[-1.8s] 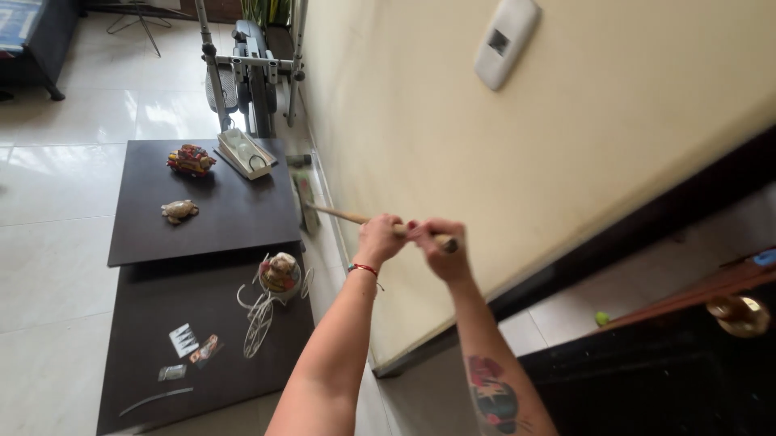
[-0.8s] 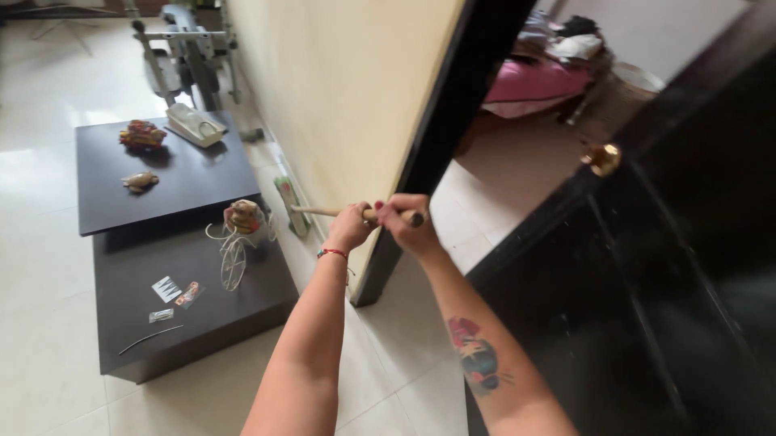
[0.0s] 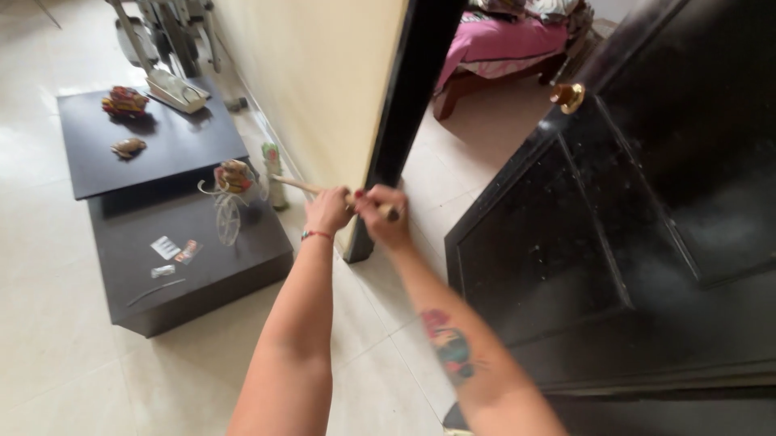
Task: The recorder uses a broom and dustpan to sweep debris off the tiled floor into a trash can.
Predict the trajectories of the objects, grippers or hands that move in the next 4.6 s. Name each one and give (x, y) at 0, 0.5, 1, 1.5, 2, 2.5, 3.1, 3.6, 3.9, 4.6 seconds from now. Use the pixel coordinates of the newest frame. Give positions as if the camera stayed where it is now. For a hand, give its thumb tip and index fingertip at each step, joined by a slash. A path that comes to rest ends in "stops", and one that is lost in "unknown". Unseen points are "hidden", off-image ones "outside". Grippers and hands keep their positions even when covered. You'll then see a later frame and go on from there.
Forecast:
green broom with wooden handle: (303, 187) (397, 186) (312, 196) (345, 234) (312, 211) (337, 226) (336, 244) (346, 245) (367, 228) (408, 226)
left hand: (359, 207)/(351, 202) (414, 196)/(399, 201) (355, 210)/(349, 203) (406, 184)/(402, 194) (374, 216)/(365, 209) (411, 196)/(405, 206) (422, 229)/(404, 228) (412, 225)/(407, 222) (388, 222)/(385, 219) (435, 221)/(415, 230)
right hand: (358, 195)/(359, 208) (411, 117)/(424, 162) (345, 213)/(353, 219) (418, 122)/(420, 163) (388, 207)/(384, 224) (444, 174)/(443, 206) (415, 197)/(421, 221) (420, 201)/(428, 225) (364, 200)/(381, 229) (413, 164)/(433, 203)

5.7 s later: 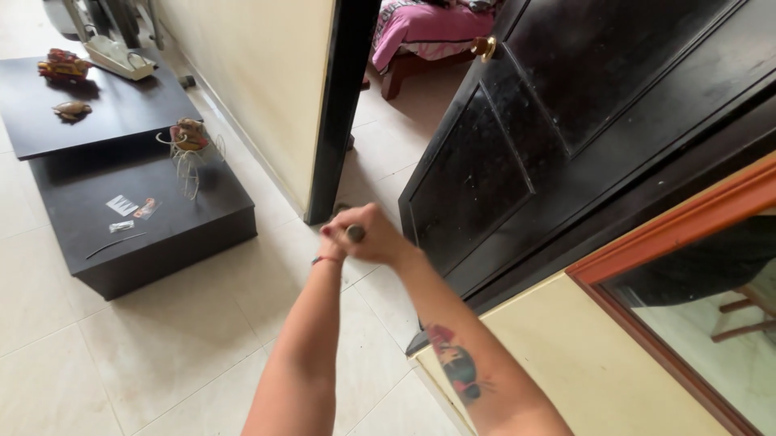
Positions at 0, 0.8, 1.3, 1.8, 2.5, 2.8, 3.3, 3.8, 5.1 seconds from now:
green broom with wooden handle: (354, 233) (384, 179) (373, 179) (438, 181) (524, 183) (566, 180) (587, 214) (629, 320) (628, 301)
left hand: (372, 213)/(363, 210) (371, 200)/(362, 205) (389, 181)/(374, 188) (447, 199)/(419, 207) (522, 204)/(496, 205) (554, 200)/(529, 204) (572, 229)/(550, 222) (633, 345)/(611, 316) (609, 318)/(584, 289)
right hand: (331, 227)/(334, 229) (346, 176)/(366, 194) (382, 132)/(385, 153) (454, 88)/(471, 120) (580, 96)/(586, 108) (653, 82)/(656, 127) (701, 137)/(685, 183) (746, 289)/(702, 322) (761, 277)/(740, 320)

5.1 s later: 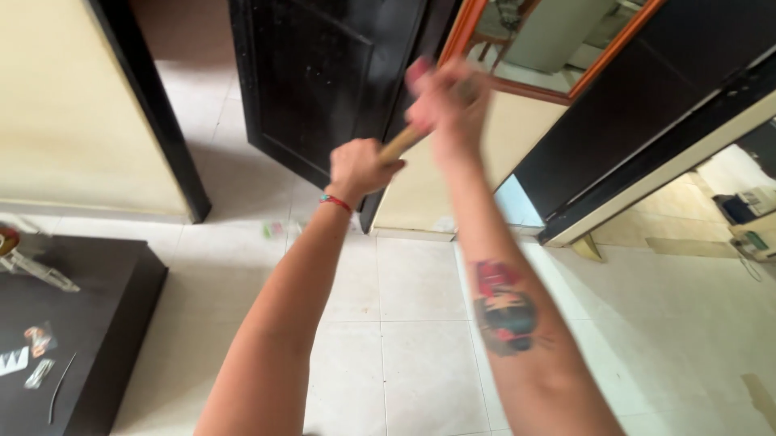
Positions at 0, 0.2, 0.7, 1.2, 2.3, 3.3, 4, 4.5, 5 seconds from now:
green broom with wooden handle: (398, 145) (246, 195) (362, 183) (320, 203) (228, 241) (294, 234) (340, 192) (289, 181) (283, 64)
left hand: (404, 166)/(379, 164) (315, 210)/(301, 202) (377, 208)/(356, 213) (384, 203)/(372, 191) (302, 248)/(293, 243) (361, 222)/(348, 208) (365, 193)/(352, 196) (316, 180)/(305, 189) (294, 121)/(289, 135)
right hand: (421, 68)/(436, 101) (296, 203)/(310, 215) (361, 147)/(378, 158) (366, 174)/(375, 196) (290, 250)/(305, 269) (357, 183)/(362, 204) (337, 123)/(346, 152) (270, 114)/(284, 145) (245, 61)/(256, 86)

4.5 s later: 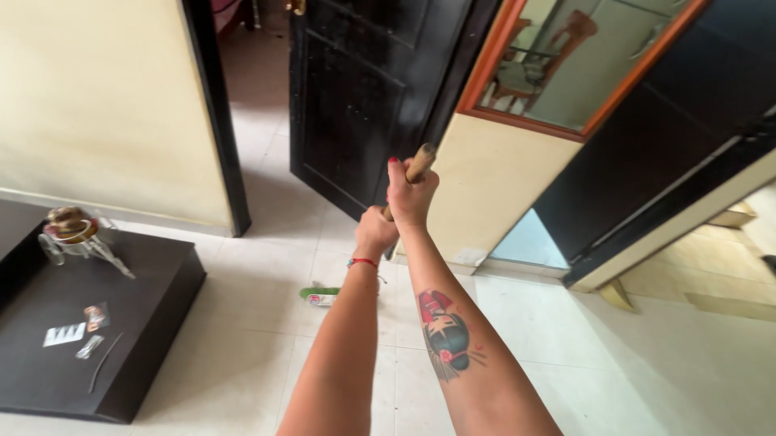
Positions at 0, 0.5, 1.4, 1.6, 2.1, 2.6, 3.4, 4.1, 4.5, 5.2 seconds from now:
green broom with wooden handle: (389, 213) (394, 119) (325, 35) (339, 27) outside outside (235, 4) outside outside (257, 52)
left hand: (407, 215)/(394, 222) (392, 164)/(384, 174) (335, 74)/(333, 81) (343, 45)/(343, 52) (345, 17)/(343, 21) (257, 11)/(259, 16) (242, 18)/(244, 22) outside (243, 2)/(243, 7) (283, 79)/(285, 74)
right hand: (394, 159)/(400, 183) (369, 116)/(374, 135) (308, 35)/(316, 33) (326, 39)/(329, 38) (335, 1)/(337, 3) (253, 4)/(252, 3) (231, 9)/(233, 6) outside outside (256, 36)/(260, 40)

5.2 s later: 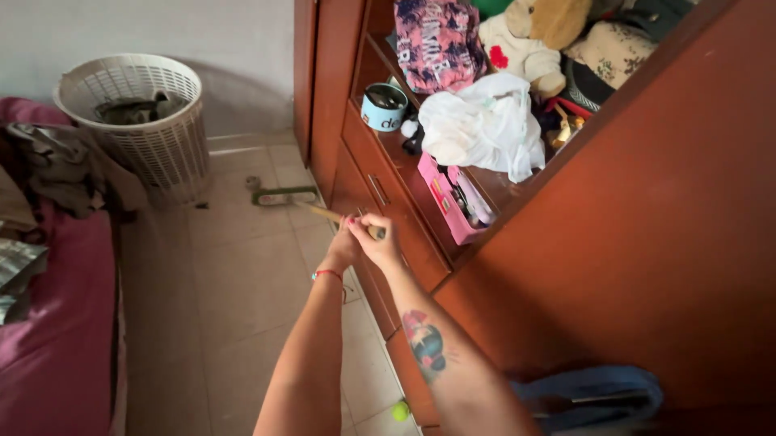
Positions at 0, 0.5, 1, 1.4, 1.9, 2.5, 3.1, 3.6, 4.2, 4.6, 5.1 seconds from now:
green broom with wooden handle: (325, 213) (409, 188) (299, 262) (247, 268) (431, 261) (507, 261) (300, 306) (334, 272) (124, 389) outside outside
left hand: (365, 233)/(365, 219) (424, 198)/(416, 190) (372, 227)/(366, 211) (313, 282)/(304, 265) (448, 263)/(436, 265) (507, 263)/(495, 256) (377, 253)/(358, 241) (362, 264)/(340, 264) (224, 324)/(208, 315) (304, 331)/(278, 332) (228, 335)/(210, 325)
right hand: (348, 221)/(356, 226) (416, 117)/(427, 156) (402, 184)/(403, 212) (295, 294)/(301, 289) (490, 168)/(491, 220) (573, 188)/(568, 233) (422, 230)/(420, 249) (327, 234)/(352, 260) (169, 401)/(195, 407) (261, 326)/(264, 347) (150, 407)/(178, 422)

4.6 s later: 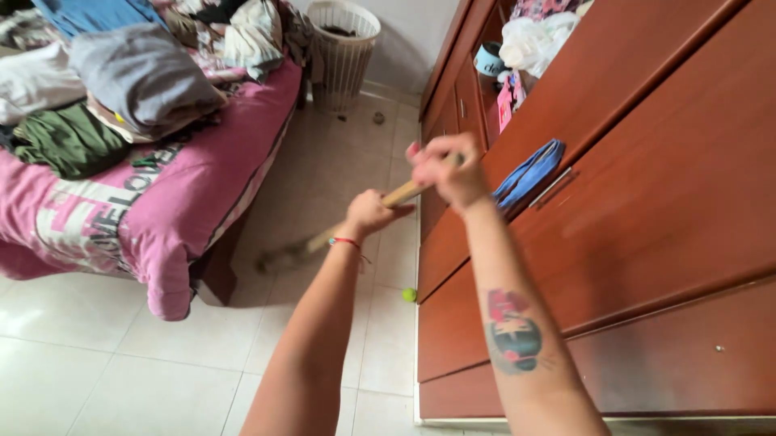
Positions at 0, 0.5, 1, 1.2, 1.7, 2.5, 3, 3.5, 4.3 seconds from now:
green broom with wooden handle: (327, 236) (298, 206) (382, 171) (347, 195) (213, 247) (59, 357) (164, 327) outside (259, 373)
left hand: (413, 210)/(392, 210) (364, 198)/(353, 189) (402, 189)/(377, 204) (368, 199)/(362, 202) (237, 232)/(232, 236) (93, 338)/(74, 352) (211, 307)/(209, 318) (109, 353)/(97, 345) (358, 263)/(352, 252)
right hand: (427, 157)/(426, 167) (365, 172)/(370, 189) (377, 92)/(403, 125) (330, 153)/(352, 175) (125, 165)/(178, 204) outside/(8, 260) outside/(88, 228) (62, 404)/(104, 406) (366, 183)/(379, 210)

